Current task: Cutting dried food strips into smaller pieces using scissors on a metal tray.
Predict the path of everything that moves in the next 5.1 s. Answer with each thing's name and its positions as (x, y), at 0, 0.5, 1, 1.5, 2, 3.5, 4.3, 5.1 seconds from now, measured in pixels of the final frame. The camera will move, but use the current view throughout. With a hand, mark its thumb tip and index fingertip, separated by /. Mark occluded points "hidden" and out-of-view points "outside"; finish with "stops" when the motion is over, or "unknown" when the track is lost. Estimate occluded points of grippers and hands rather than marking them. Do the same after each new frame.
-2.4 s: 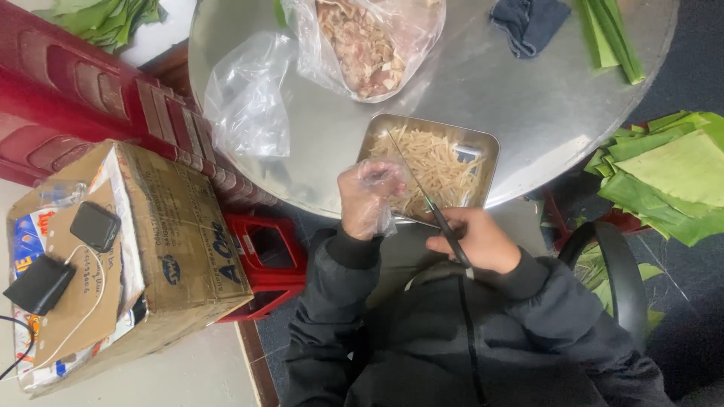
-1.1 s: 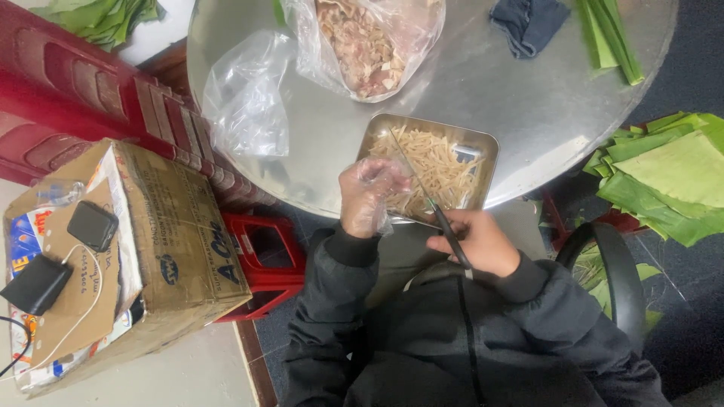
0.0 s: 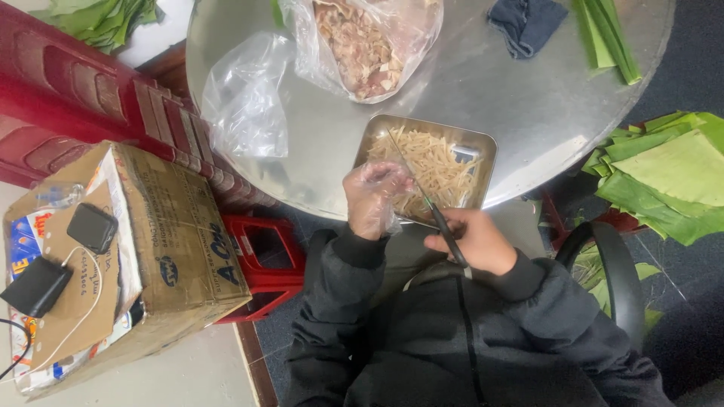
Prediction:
scissors with black and green handles: (429, 201) (430, 204) (475, 192) (499, 185) (496, 189) (498, 141) stops
handful of pale dried food strips: (407, 181) (408, 182) (366, 168) (395, 167) (395, 153) (401, 163) (403, 169) (406, 175)
left hand: (403, 172)/(399, 168) (406, 171)/(401, 167) (361, 164)/(367, 154) (404, 174)/(399, 162) (412, 158)/(414, 144) (404, 164)/(409, 150) (403, 166)/(413, 152) (397, 176)/(405, 159)
right hand: (422, 243)/(428, 222) (425, 243)/(431, 224) (461, 234)/(467, 216) (474, 238)/(487, 191) (474, 232)/(523, 172) (523, 135)/(543, 105) (629, 121)/outside (509, 198)/(495, 188)

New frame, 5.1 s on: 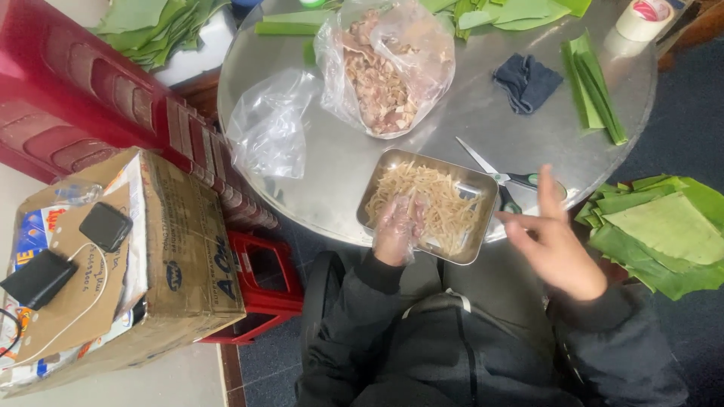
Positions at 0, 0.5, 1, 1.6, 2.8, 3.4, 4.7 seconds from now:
handful of pale dried food strips: (413, 201) (412, 202) (411, 202) (413, 206) hidden hidden (461, 208)
left hand: (406, 200)/(413, 187) (400, 203)/(406, 191) (407, 204)/(411, 191) (415, 202)/(419, 198) (133, 189)/(134, 191) (120, 182)/(132, 192) (469, 217)/(463, 230)
right hand: (508, 227)/(495, 219) (566, 273)/(646, 248) (499, 215)/(546, 178) (570, 207)/(531, 168) (350, 277)/(337, 257) (374, 255)/(359, 233) (562, 254)/(576, 237)

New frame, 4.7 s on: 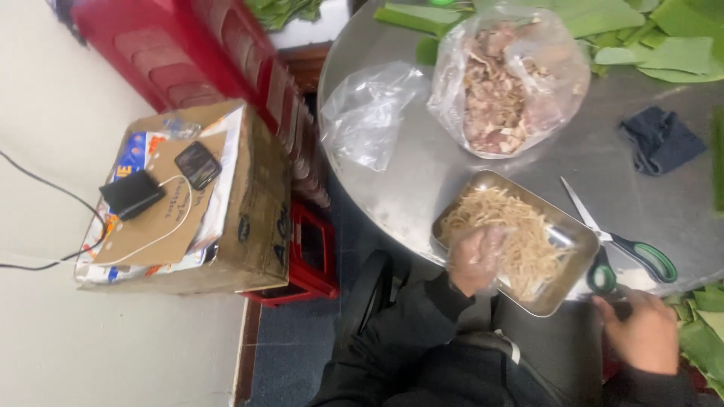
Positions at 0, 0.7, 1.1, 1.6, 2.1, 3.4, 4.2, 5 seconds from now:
scissors with black and green handles: (602, 236) outside (686, 211) (703, 212) (563, 279) (545, 281) (551, 286) (541, 280)
handful of pale dried food strips: (498, 237) (472, 230) (448, 226) (458, 227) (477, 239) (471, 232) (468, 230) (469, 236)
left hand: (504, 249)/(495, 261) (468, 219)/(463, 212) (455, 223)/(452, 221) (477, 224)/(467, 223) (488, 247)/(482, 244) (476, 234)/(476, 226) (468, 232)/(469, 230) (463, 245)/(468, 235)
right hand: (594, 304)/(614, 289) (593, 280)/(628, 256) (572, 253)/(597, 228) (621, 255)/(633, 253) (506, 332)/(508, 320) (491, 319)/(494, 328) (492, 322)/(487, 316) (483, 321)/(488, 326)

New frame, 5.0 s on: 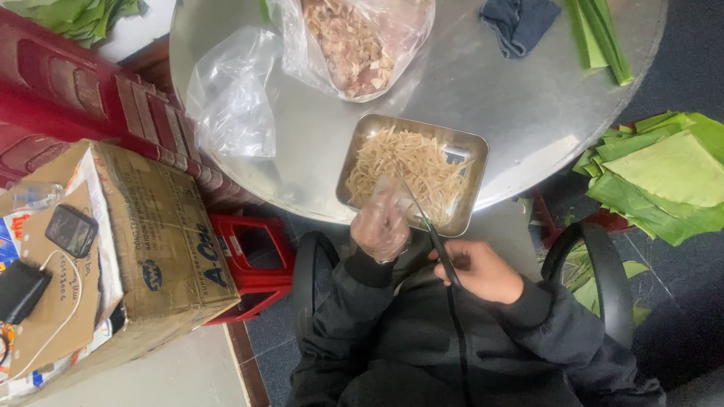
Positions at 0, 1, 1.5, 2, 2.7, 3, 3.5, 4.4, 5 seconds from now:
scissors with black and green handles: (428, 224) (423, 213) (426, 201) (422, 219) (423, 218) (424, 218) (422, 216) (424, 214) (418, 221)
handful of pale dried food strips: (396, 192) (398, 190) (405, 193) (384, 185) (391, 187) (393, 189) (390, 185) (378, 176) (381, 184)
left hand: (393, 203)/(394, 192) (397, 181)/(401, 189) (412, 188)/(412, 194) (392, 182)/(391, 184) (390, 181)/(392, 179) (375, 178)/(388, 185) (377, 174)/(385, 192) (379, 171)/(382, 172) (381, 178)/(382, 182)
right hand: (429, 270)/(438, 273) (420, 255)/(428, 262) (424, 243)/(431, 254) (420, 264)/(428, 259) (420, 263)/(432, 264) (423, 267)/(434, 269) (423, 265)/(433, 267) (422, 259)/(427, 261) (415, 265)/(423, 261)

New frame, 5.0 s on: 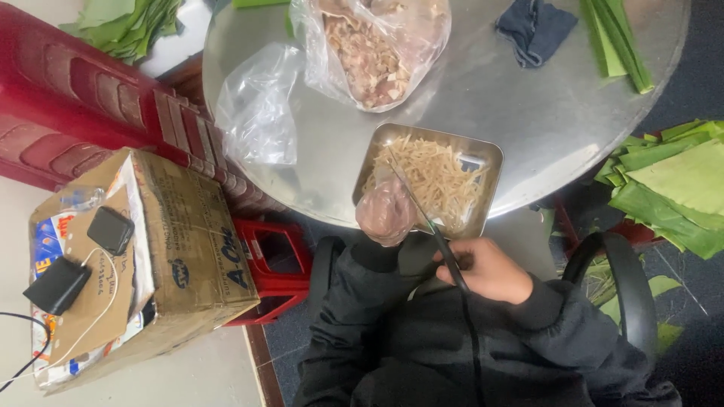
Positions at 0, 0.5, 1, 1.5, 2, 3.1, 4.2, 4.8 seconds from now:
left hand: (395, 183)/(397, 187) (391, 179)/(399, 184) (392, 172)/(400, 190) (397, 179)/(404, 191) (396, 178)/(400, 178) (395, 175)/(402, 194) (383, 175)/(393, 186) (393, 178)/(400, 197)
right hand: (428, 270)/(437, 266) (430, 269)/(440, 267) (427, 268)/(437, 272) (429, 259)/(438, 266) (426, 269)/(434, 269) (426, 258)/(440, 268) (427, 267)/(438, 272) (415, 258)/(429, 263)

